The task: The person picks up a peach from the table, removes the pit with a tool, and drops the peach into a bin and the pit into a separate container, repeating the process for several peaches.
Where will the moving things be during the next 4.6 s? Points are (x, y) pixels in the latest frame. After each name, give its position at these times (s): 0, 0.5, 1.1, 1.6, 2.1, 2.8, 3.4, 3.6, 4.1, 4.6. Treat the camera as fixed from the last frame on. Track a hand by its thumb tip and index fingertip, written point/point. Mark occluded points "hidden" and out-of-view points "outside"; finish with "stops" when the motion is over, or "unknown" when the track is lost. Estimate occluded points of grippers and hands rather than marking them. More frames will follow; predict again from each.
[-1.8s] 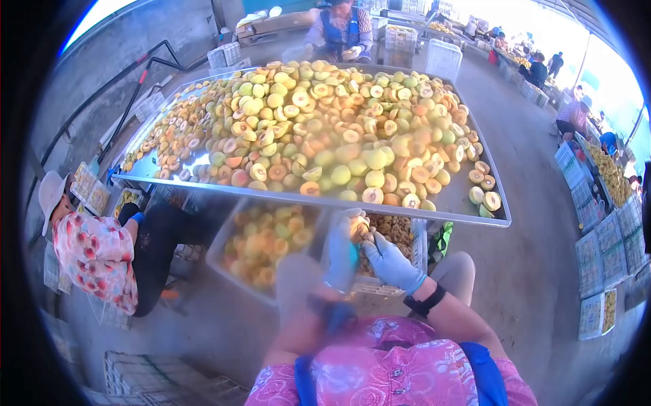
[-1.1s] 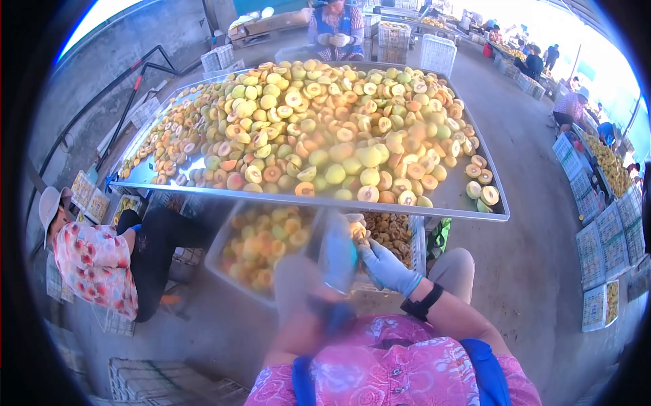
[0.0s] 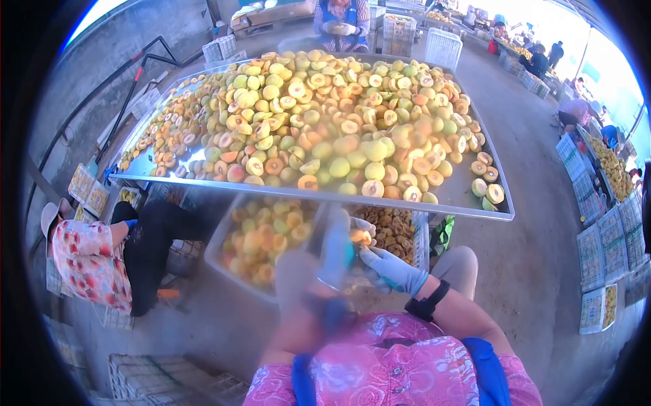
metal pitting tool: (365, 249) (365, 255) (352, 255) (374, 242) (374, 235) (372, 217) (363, 248) (361, 257) (381, 239) (375, 256)
orange peach half: hidden hidden hidden hidden hidden (351, 210) (355, 237) (354, 247) (371, 230) (373, 244)
left hand: (339, 213)/(364, 226) (358, 223)/(367, 240) (337, 220)/(355, 234) (269, 224)/(260, 216) (317, 182)/(301, 175) (344, 205)/(353, 196) (347, 228)/(359, 226) (342, 236)/(354, 236) (352, 218)/(370, 219) (357, 226)/(373, 235)
right hand: (365, 254)/(354, 260) (359, 253)/(353, 264) (363, 254)/(359, 273) (375, 242)/(372, 257) (377, 237)/(372, 253) (377, 222)/(372, 234) (360, 256)/(362, 256) (360, 261)/(359, 265) (381, 241)/(374, 242) (375, 263)/(372, 263)

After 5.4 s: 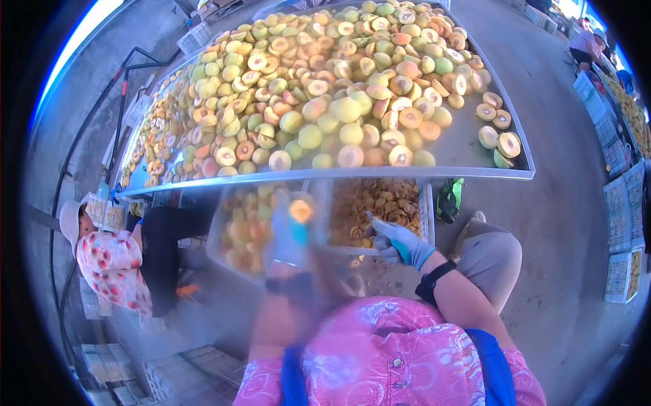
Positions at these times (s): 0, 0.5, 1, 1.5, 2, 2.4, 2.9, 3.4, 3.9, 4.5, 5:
metal pitting tool: (371, 219) hidden hidden hidden hidden (398, 206) (363, 201) (289, 196) (295, 221) (332, 231) (349, 219)
yellow-green peach half: (322, 161) (322, 161) (322, 161) (322, 161) (322, 161) (312, 165) (297, 171) (278, 178) (292, 206) (327, 219) (343, 204)
white crate of peach pits: (376, 213) (374, 215) (387, 238) (388, 247) (374, 223) (375, 207) stops
left hand: (280, 196)/(294, 197) (354, 230)/(341, 219) (370, 212)/(363, 208) (364, 176)/(365, 178) (344, 193)/(345, 182) (327, 164)/(311, 149) (321, 157)/(308, 139) (279, 183)/(278, 174) (263, 204)/(293, 197) (303, 204)/(331, 205) (334, 196)/(348, 195)
right hand: (376, 219)/(369, 236) (397, 212)/(400, 209) (394, 213)/(386, 217) (398, 186)/(402, 185) (378, 205)/(375, 184) (391, 217)/(394, 208) (362, 216)/(363, 209) (289, 207)/(294, 212) (298, 240)/(307, 229) (330, 248)/(339, 236) (345, 234)/(350, 223)

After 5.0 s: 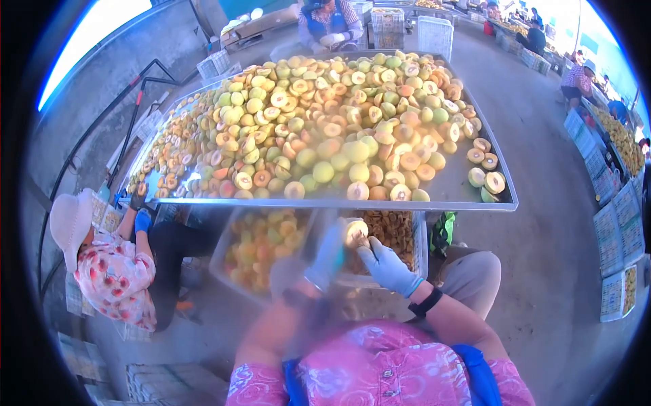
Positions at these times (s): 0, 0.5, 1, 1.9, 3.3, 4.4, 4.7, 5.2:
metal pitting tool: (362, 243) (363, 233) (366, 240) (348, 243) (370, 226) (368, 245) (366, 251) (355, 256)
yellow-green peach half: (355, 232) (359, 223) (366, 228) (325, 231) hidden hidden hidden hidden
pale yellow peach half: (294, 190) (294, 190) (294, 190) (294, 190) (355, 212) (363, 234) (363, 240) (356, 243)
left hand: (349, 224)/(360, 224) (341, 199)/(362, 210) (354, 203)/(373, 226) (302, 212)/(328, 215) (347, 203)/(357, 198) (347, 211)/(368, 225) (349, 213)/(372, 234) (338, 217)/(365, 234)
right hand: (359, 255)/(362, 247) (364, 235)/(355, 244) (365, 243)/(356, 254) (362, 242)/(355, 259) (370, 235)/(363, 238) (367, 246)/(363, 254) (366, 251)/(360, 265) (363, 252)/(362, 272)

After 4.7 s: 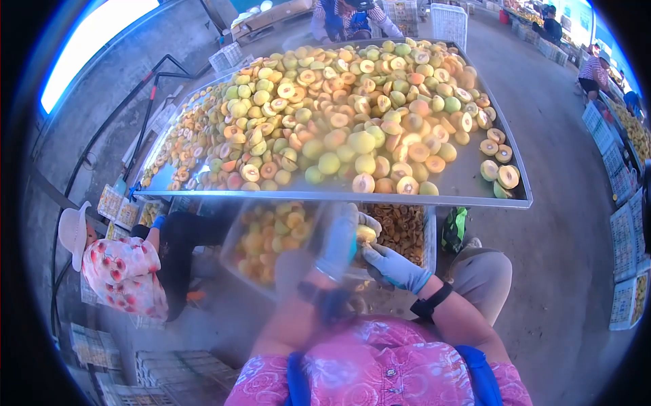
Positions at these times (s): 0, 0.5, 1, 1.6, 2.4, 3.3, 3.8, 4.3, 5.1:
metal pitting tool: (367, 246) (353, 251) (346, 245) (351, 238) (371, 256) (384, 216) (381, 222) (376, 231) (353, 245)
pale yellow peach half: (364, 234) (356, 238) (284, 221) hidden hidden hidden hidden hidden hidden
yellow-orange peach half: (363, 184) (363, 184) (363, 184) (363, 184) (367, 184) (370, 201) (373, 211) (371, 219) hidden
left hand: (349, 207)/(374, 228) (338, 211)/(366, 228) (264, 209)/(286, 209) (320, 177)/(307, 165) (371, 187)/(357, 178) (357, 194)/(369, 189) (361, 200)/(375, 196) (351, 195)/(374, 205) (280, 213)/(284, 208)
right hand: (366, 246)/(361, 260) (360, 248)/(360, 268) (362, 253)/(340, 254) (360, 237)/(353, 253) (380, 255)/(373, 251) (382, 223)/(377, 228) (377, 231)/(373, 231) (374, 233)/(368, 237) (365, 245)/(356, 264)

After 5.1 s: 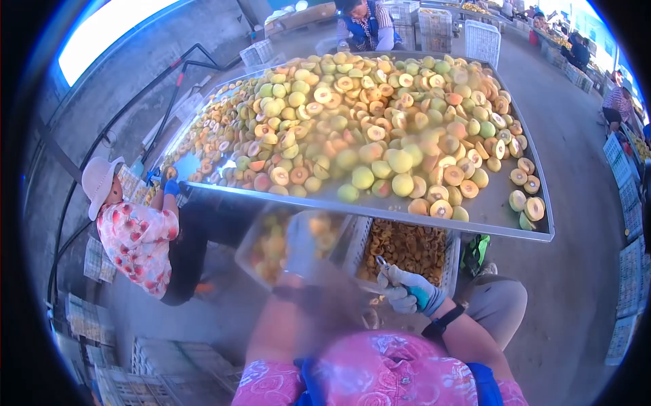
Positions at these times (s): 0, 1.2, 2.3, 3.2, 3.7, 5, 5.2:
metal pitting tool: (382, 263) (394, 244) (400, 247) (395, 259) (392, 267) (365, 255) (394, 275)
yellow-green peach half: (348, 193) (368, 213) (396, 236) (394, 245) (393, 259) hidden hidden
left hand: (309, 221)/(312, 215) (382, 221)/(371, 200) (394, 224)/(405, 224) (383, 230)/(400, 238) (397, 234)/(403, 260) (287, 218)/(294, 219) (293, 228)/(287, 217)
right hand: (394, 265)/(384, 282) (397, 254)/(391, 261) (402, 255)/(393, 260) (395, 265)/(386, 268) (392, 270)/(383, 281) (370, 257)/(367, 269) (397, 279)/(398, 277)

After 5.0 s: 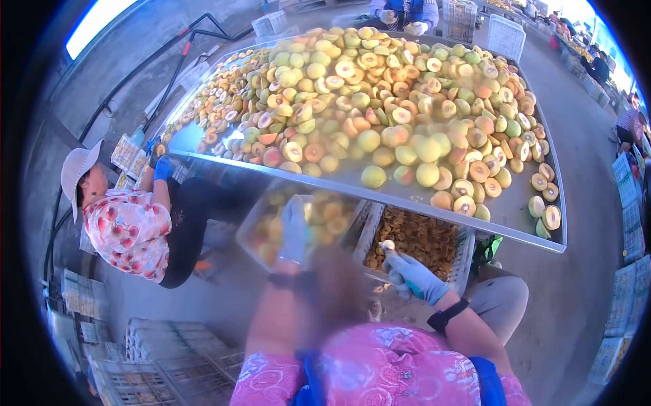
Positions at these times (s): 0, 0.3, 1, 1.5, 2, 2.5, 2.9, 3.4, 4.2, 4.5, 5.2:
metal pitting tool: (388, 249) (408, 268) (414, 253) (445, 236) (431, 240) (425, 249) (425, 247) (424, 260) (417, 260) (416, 262) (409, 266)
yellow-green peach half: (373, 177) (373, 177) (398, 195) (420, 212) (415, 230) (411, 238) (418, 233) (414, 242) (410, 245) (411, 245) (404, 251)
left hand: (303, 202)/(310, 202) (307, 212)/(302, 199) (395, 184)/(375, 163) (420, 217)/(431, 208) (408, 218)/(425, 221) (405, 219)/(421, 231) (416, 227)/(428, 230) (405, 217)/(423, 231) (399, 221)/(418, 233) (400, 224)/(418, 231) (396, 224)/(419, 238)
right hand: (394, 252)/(388, 264) (411, 272)/(412, 270) (414, 269)/(417, 266) (447, 239)/(430, 253) (428, 257)/(431, 247) (423, 264)/(428, 257) (419, 260)/(419, 257) (423, 261)/(417, 273) (414, 266)/(403, 268) (411, 266)/(404, 273) (411, 270)/(399, 277)

